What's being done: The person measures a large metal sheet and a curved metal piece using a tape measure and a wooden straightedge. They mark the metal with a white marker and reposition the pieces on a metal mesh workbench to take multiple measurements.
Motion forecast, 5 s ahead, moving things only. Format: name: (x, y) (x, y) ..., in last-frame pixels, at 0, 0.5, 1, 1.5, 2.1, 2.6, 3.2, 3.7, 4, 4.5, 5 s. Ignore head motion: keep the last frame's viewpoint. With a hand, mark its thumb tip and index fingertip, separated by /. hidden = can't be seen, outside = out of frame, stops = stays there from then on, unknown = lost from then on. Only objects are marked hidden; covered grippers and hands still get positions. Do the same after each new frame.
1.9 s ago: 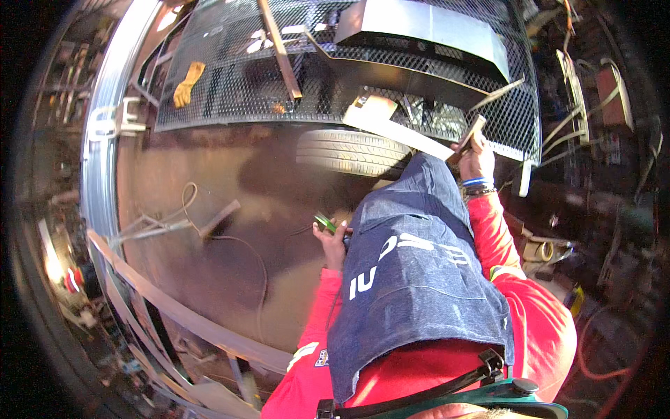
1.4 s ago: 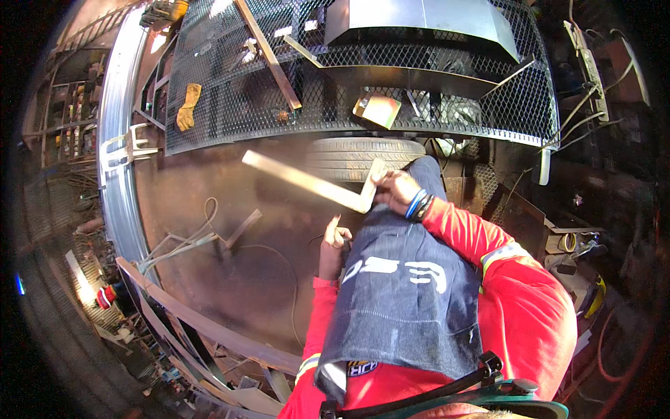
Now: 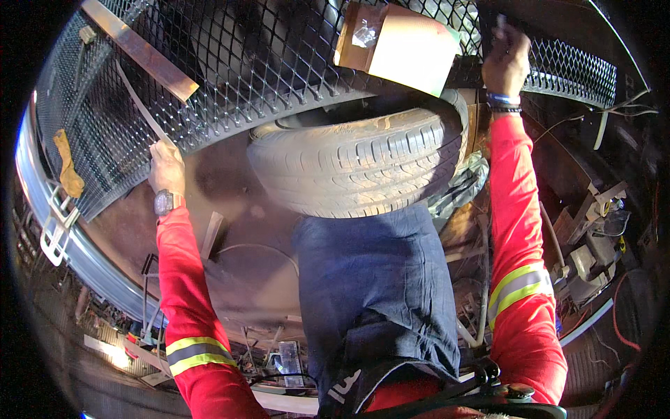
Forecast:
L-shaped metal try square: (147, 117) (144, 119) (139, 112) (137, 108) (135, 108) (108, 128) (99, 116) (164, 81) stops
tape measure with green blade: hidden (161, 167) (163, 173) (164, 174) (164, 175) (158, 149) (154, 115) (256, 168) (256, 168) (257, 180) (312, 274)
white marker: (500, 25) (434, 148) (372, 120) (372, 120) (371, 120) (511, 177) (442, 179) (365, 182) (315, 186) (308, 194) (344, 251)
small cardboard box: (399, 47) (399, 47) (399, 47) (399, 47) (399, 47) (399, 47) (394, 37) (142, 55) stops
left hand: (175, 146)/(165, 144) (172, 128)/(158, 132) (174, 131)/(158, 133) (174, 134)/(158, 134) (174, 134)/(159, 135) (145, 154)/(141, 159) (154, 119)/(133, 124) (275, 223)/(261, 213) (270, 179)/(257, 172) (265, 178)/(252, 179) (321, 287)/(301, 261)
right hand: (500, 33)/(506, 30) (438, 133)/(438, 132) (366, 121)/(371, 115) (364, 122)/(370, 118) (365, 122)/(369, 118) (512, 170)/(508, 167) (415, 83)/(439, 14) (174, 86)/(164, 18) (315, 163)/(298, 145) (315, 180)/(295, 164) (316, 272)/(324, 249)

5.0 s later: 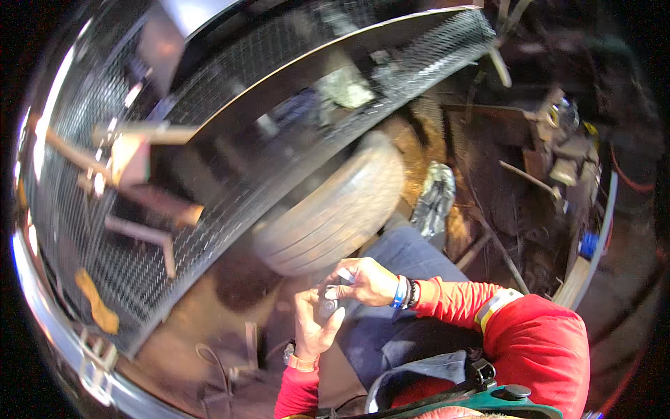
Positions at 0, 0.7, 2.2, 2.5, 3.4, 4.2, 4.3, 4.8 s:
tape measure with green blade: (330, 301) (456, 141) (402, 86) (396, 82) (405, 81) (410, 78) (410, 79) (446, 72)
white marker: (344, 275) (520, 91) (491, 54) (494, 58) (501, 69) (488, 70) (482, 67) (483, 65)
hanging electrical cables: (506, 24) (506, 24) (510, 30) (515, 36) (508, 20) stops
left hand: (342, 310)/(318, 296) (333, 242)/(325, 246) (333, 152)/(326, 170) (329, 154)/(324, 174) (334, 144)/(328, 161) (338, 121)/(329, 138) (340, 121)/(331, 137) (378, 105)/(367, 118)
right hand: (331, 297)/(331, 282) (515, 86)/(514, 92) (488, 49)/(492, 55) (491, 55)/(494, 59) (498, 69)/(501, 69) (487, 65)/(483, 70) (482, 62)/(477, 68) (477, 55)/(474, 59)

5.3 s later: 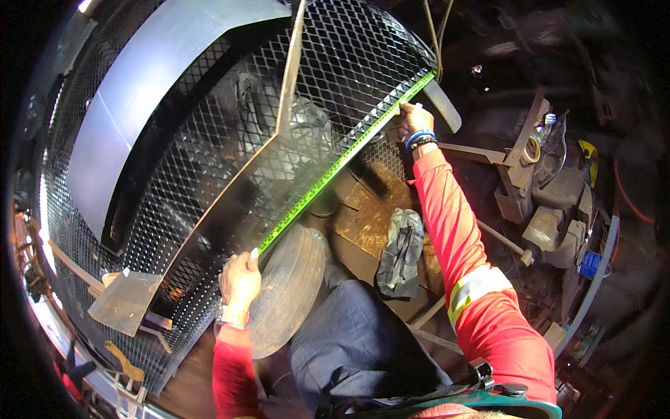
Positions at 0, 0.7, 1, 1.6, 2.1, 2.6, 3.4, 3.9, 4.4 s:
tape measure with green blade: (337, 166) (280, 243) (264, 257) (260, 262) (257, 264) (249, 261) stops
white marker: (417, 107) (400, 193) (347, 257) (262, 321) (259, 323) (255, 319) (238, 308) (235, 301) (241, 303)
left hand: (253, 253)/(249, 264) (219, 320)/(219, 321) (219, 314)/(221, 317) (220, 311)/(220, 314) (216, 311)/(218, 316) (208, 309)/(209, 313) stops
right hand: (401, 100)/(400, 108) (396, 176)/(386, 181) (343, 244)/(337, 244) (256, 321)/(258, 318) (255, 323)/(253, 319) (251, 320)/(249, 316) (236, 311)/(235, 306) stops

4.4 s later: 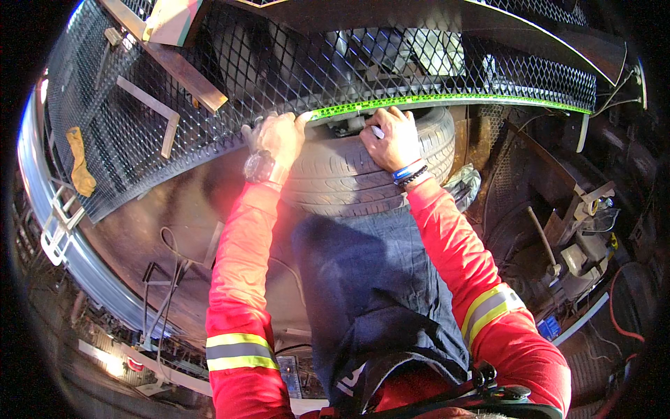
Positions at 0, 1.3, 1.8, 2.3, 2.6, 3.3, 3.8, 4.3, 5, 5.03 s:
tape measure with green blade: (427, 98) (474, 113) (466, 91) (467, 96) (466, 96) (485, 115) (511, 190) (498, 250) (463, 235) (466, 232)
white marker: (377, 131) (585, 153) (578, 134) (580, 138) (579, 138) (501, 203) (525, 172) hidden hidden hidden
left hand: (307, 115)/(288, 126) (332, 214)/(326, 226) (339, 217)/(331, 232) (340, 217)/(332, 230) (338, 218)/(330, 232) (348, 235)/(342, 241) (395, 251)/(377, 242) (322, 280)/(308, 267) (304, 264)/(294, 262) (305, 264)/(294, 263)
right hand: (365, 130)/(370, 126) (583, 151)/(583, 149) (579, 130)/(578, 129) (582, 135)/(580, 133) (581, 137)/(579, 136) (504, 196)/(498, 197) (538, 165)/(524, 156) (488, 268)/(474, 259) (479, 300)/(459, 289) (476, 297)/(458, 287)

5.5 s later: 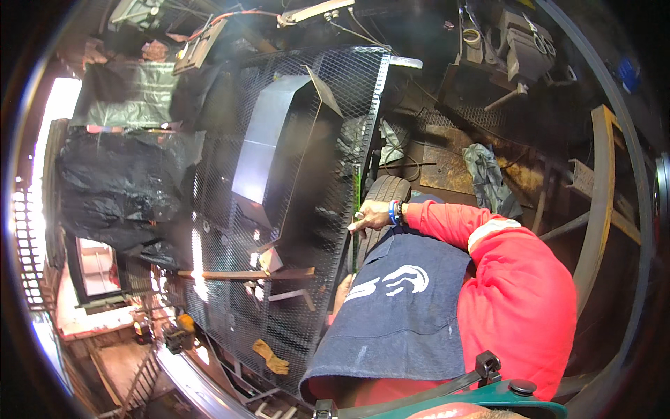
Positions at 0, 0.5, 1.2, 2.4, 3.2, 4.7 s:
tape measure with green blade: (356, 215) (382, 211) (376, 202) (332, 133) (325, 146) (362, 182)
left hand: (354, 274)/(359, 280) (367, 287)/(371, 293) (348, 267)/(347, 279) (308, 189)/(311, 200) (301, 212)/(303, 217) (344, 250)/(347, 258)
right hand: (350, 226)/(362, 231) (375, 176)/(379, 187) (395, 136)/(397, 142) (354, 65)/(360, 68) (346, 73)/(352, 76) (372, 108)/(380, 109)

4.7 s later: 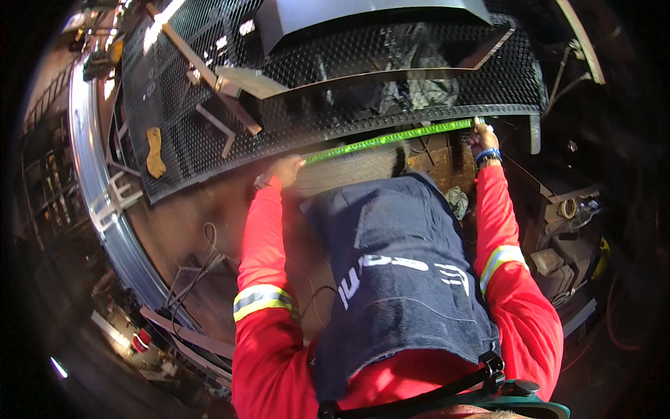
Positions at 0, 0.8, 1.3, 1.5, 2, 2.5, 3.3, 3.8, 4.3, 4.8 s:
tape measure with green blade: (387, 138) (363, 138) (364, 136) (364, 136) (363, 136) (370, 140) (373, 137) stops
left hand: (303, 159)/(298, 162) (302, 149)/(294, 156) (305, 146)/(294, 155) (305, 147)/(293, 156) (306, 147)/(294, 155) (301, 146)/(288, 156) (284, 152)/(272, 161) (295, 151)/(285, 160) (308, 148)/(293, 158) (297, 150)/(283, 159)
right hand: (478, 115)/(480, 125) (448, 124)/(457, 124) (450, 123)/(459, 122) (447, 122)/(457, 122) (448, 122)/(455, 120) (447, 122)/(448, 122) (434, 128)/(438, 126) (440, 124)/(444, 122) (452, 122)/(453, 122) (439, 121)/(442, 122)

